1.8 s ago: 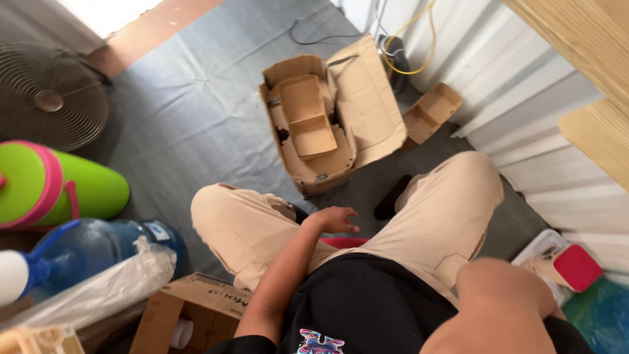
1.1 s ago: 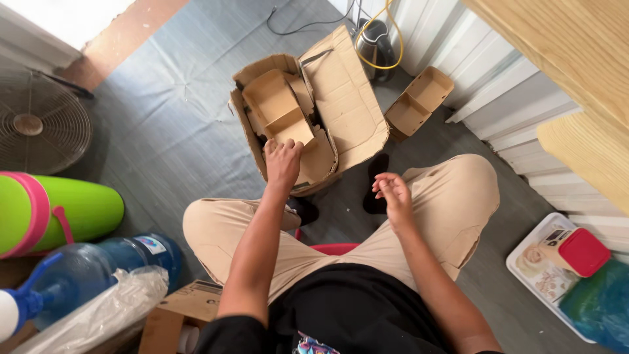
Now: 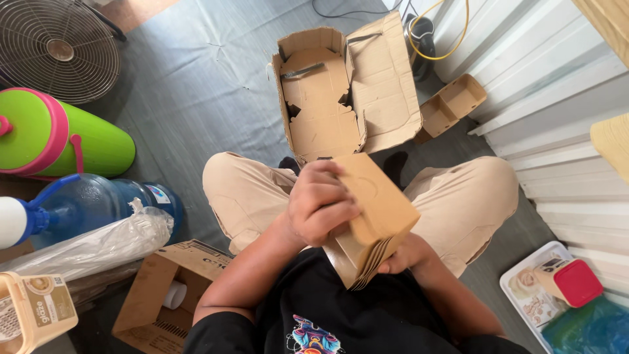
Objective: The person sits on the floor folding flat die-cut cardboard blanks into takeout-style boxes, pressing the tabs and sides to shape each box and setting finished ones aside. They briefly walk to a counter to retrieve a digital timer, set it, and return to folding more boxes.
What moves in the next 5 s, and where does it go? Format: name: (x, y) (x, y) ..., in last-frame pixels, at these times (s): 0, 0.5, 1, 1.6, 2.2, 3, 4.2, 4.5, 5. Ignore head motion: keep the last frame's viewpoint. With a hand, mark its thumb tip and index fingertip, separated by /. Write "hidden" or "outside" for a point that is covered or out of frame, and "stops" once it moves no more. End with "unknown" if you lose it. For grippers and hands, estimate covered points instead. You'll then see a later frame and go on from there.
stack of folded cardboard clamshell boxes: (369, 218) (376, 193) (358, 188) (396, 190) (440, 130) (456, 92) (449, 104) (440, 118) (432, 130)
stack of folded cardboard clamshell boxes: (451, 106) (451, 106) (451, 106) (451, 106) (451, 106) (451, 106) (432, 102) (424, 111) (418, 119)
left hand: (365, 209)/(362, 196) (337, 181)/(315, 129) (297, 198)/(306, 186) (338, 202)/(338, 184) (413, 154)/(407, 153) (360, 229)/(364, 210) (275, 220)/(272, 209) (277, 216)/(274, 205) (277, 213)/(273, 203)
right hand: (379, 270)/(359, 252) (383, 246)/(363, 185) (436, 198)/(422, 153) (448, 174)/(445, 161) (497, 187)/(510, 182) (456, 160)/(469, 145) (413, 135)/(413, 124) (411, 146)/(406, 139) (392, 151)/(393, 152)

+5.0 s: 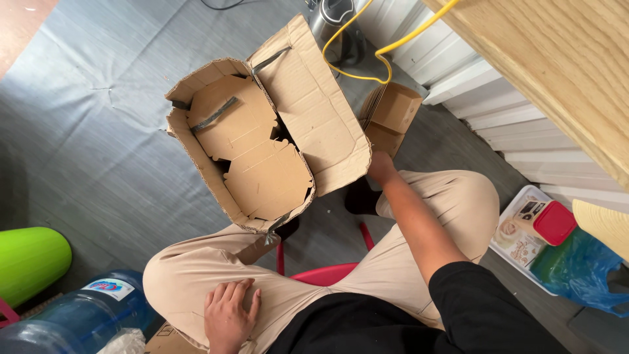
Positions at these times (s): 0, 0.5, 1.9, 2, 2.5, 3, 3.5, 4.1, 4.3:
stack of folded cardboard clamshell boxes: (391, 120) (399, 117) (402, 111) stops
left hand: (257, 290)/(250, 279) (257, 291)/(250, 279) (250, 273)/(242, 265) (250, 273)/(242, 266) (250, 274)/(243, 266) (252, 276)/(244, 268) stops
right hand: (356, 154)/(356, 152) (375, 138)/(385, 102) (276, 154)/(273, 124) (274, 155)/(269, 123) (275, 149)/(268, 127) (279, 144)/(274, 131) (281, 147)/(276, 119) (277, 146)/(277, 113) (276, 145)/(276, 106)

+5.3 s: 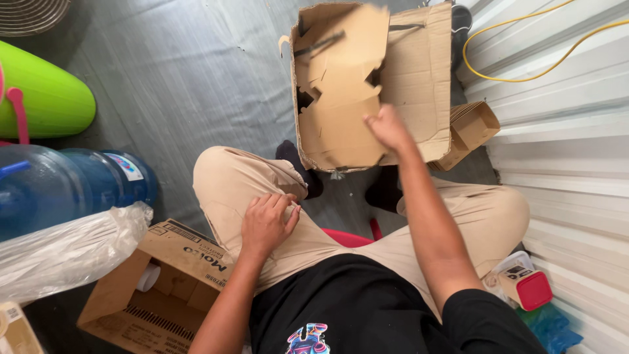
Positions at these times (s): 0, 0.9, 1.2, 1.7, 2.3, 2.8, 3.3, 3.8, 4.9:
flat die-cut cardboard blank: (343, 88) (381, 127) (359, 180) (314, 142) (324, 125) (309, 157) (304, 179) (304, 187) (288, 188)
red stool: (348, 239) (348, 239) (348, 239) (322, 230) (329, 219) (347, 215) stops
left hand: (297, 207)/(293, 199) (317, 183)/(321, 172) (297, 190)/(300, 173) (252, 169)/(253, 148) (267, 137)/(273, 127) (244, 169)/(251, 151) (212, 183)/(213, 166) (265, 168)/(247, 143) (324, 146)/(316, 134)
right hand: (363, 116)/(362, 118) (375, 176)/(374, 154) (411, 218)/(378, 186) (322, 238)/(333, 235) (330, 231)/(336, 231) (359, 183)/(353, 183) (393, 151)/(373, 143) (369, 174)/(359, 169) (362, 177)/(357, 173)

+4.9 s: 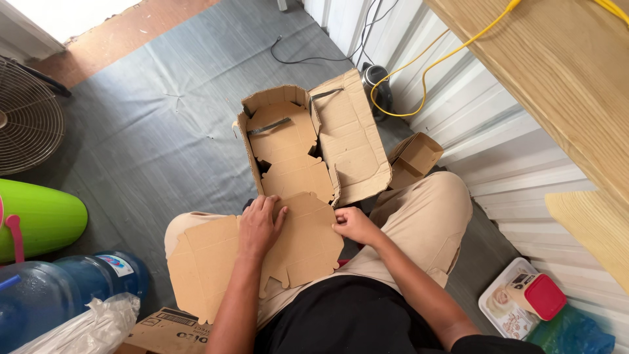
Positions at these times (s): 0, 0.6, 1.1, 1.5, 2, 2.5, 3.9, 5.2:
flat die-cut cardboard blank: (258, 254) (256, 253) (256, 254) (256, 254) (257, 254) (256, 254) (247, 240) (240, 235)
left hand: (286, 208)/(277, 199) (286, 209)/(276, 199) (286, 209)/(276, 199) (286, 210)/(276, 200) (287, 212)/(279, 201) (288, 213)/(280, 202) (271, 190)/(261, 189) (248, 179)/(239, 183)
right hand: (333, 226)/(328, 224) (334, 227)/(328, 226) (334, 226)/(331, 227) (333, 226)/(331, 227) (333, 227)/(334, 230) (333, 227)/(337, 226) (322, 202)/(325, 197) (310, 174)/(296, 179)

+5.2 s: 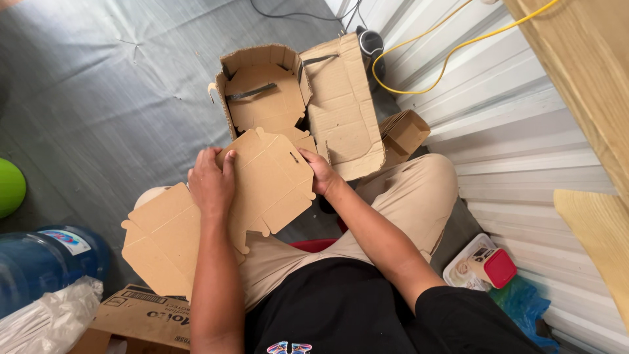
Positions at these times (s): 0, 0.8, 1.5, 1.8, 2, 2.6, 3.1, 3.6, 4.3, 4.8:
flat die-cut cardboard blank: (220, 211) (220, 210) (223, 208) (223, 208) (222, 210) (251, 218) (290, 183) (372, 182) (360, 185) (366, 185)
left hand: (230, 152)/(219, 155) (228, 151)/(218, 155) (231, 151)/(219, 155) (232, 151)/(220, 152) (234, 151)/(222, 153) (219, 194)/(207, 183) (202, 222)/(187, 215) (291, 188)/(284, 185) (288, 185)/(276, 185) (291, 191)/(285, 181)
right hand: (297, 148)/(282, 152) (298, 136)/(297, 134) (305, 131)/(300, 130) (297, 159)/(299, 160) (295, 159)/(299, 159) (315, 171)/(314, 169) (355, 161)/(348, 145) (446, 174)/(442, 157) (433, 176)/(424, 160) (440, 175)/(434, 160)

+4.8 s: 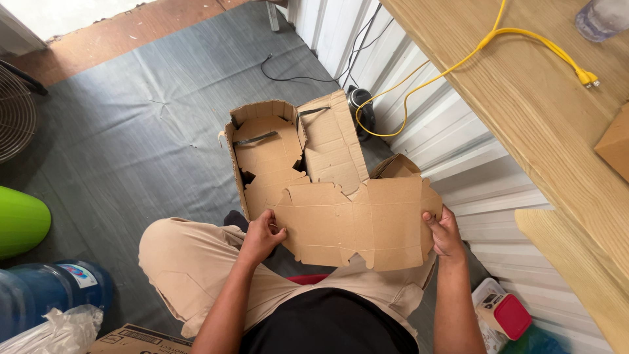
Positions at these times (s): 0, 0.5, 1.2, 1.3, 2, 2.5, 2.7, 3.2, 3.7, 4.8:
flat die-cut cardboard blank: (356, 223) (354, 227) (358, 227) (354, 228) (329, 210) (271, 169) (289, 184) (297, 192) stops
left hand: (285, 229)/(281, 220) (287, 231)/(278, 226) (287, 229)/(281, 220) (285, 229)/(278, 220) (253, 222)/(250, 218) (281, 234)/(275, 229) (322, 227)/(313, 221) (333, 241)/(332, 236) (335, 242)/(331, 242) (334, 241)/(331, 241)
right hand: (426, 213)/(420, 200) (423, 217)/(417, 203) (428, 216)/(420, 204) (425, 218)/(416, 206) (398, 194)/(394, 180) (306, 217)/(293, 198) (321, 220)/(316, 218) (342, 243)/(341, 240) stops

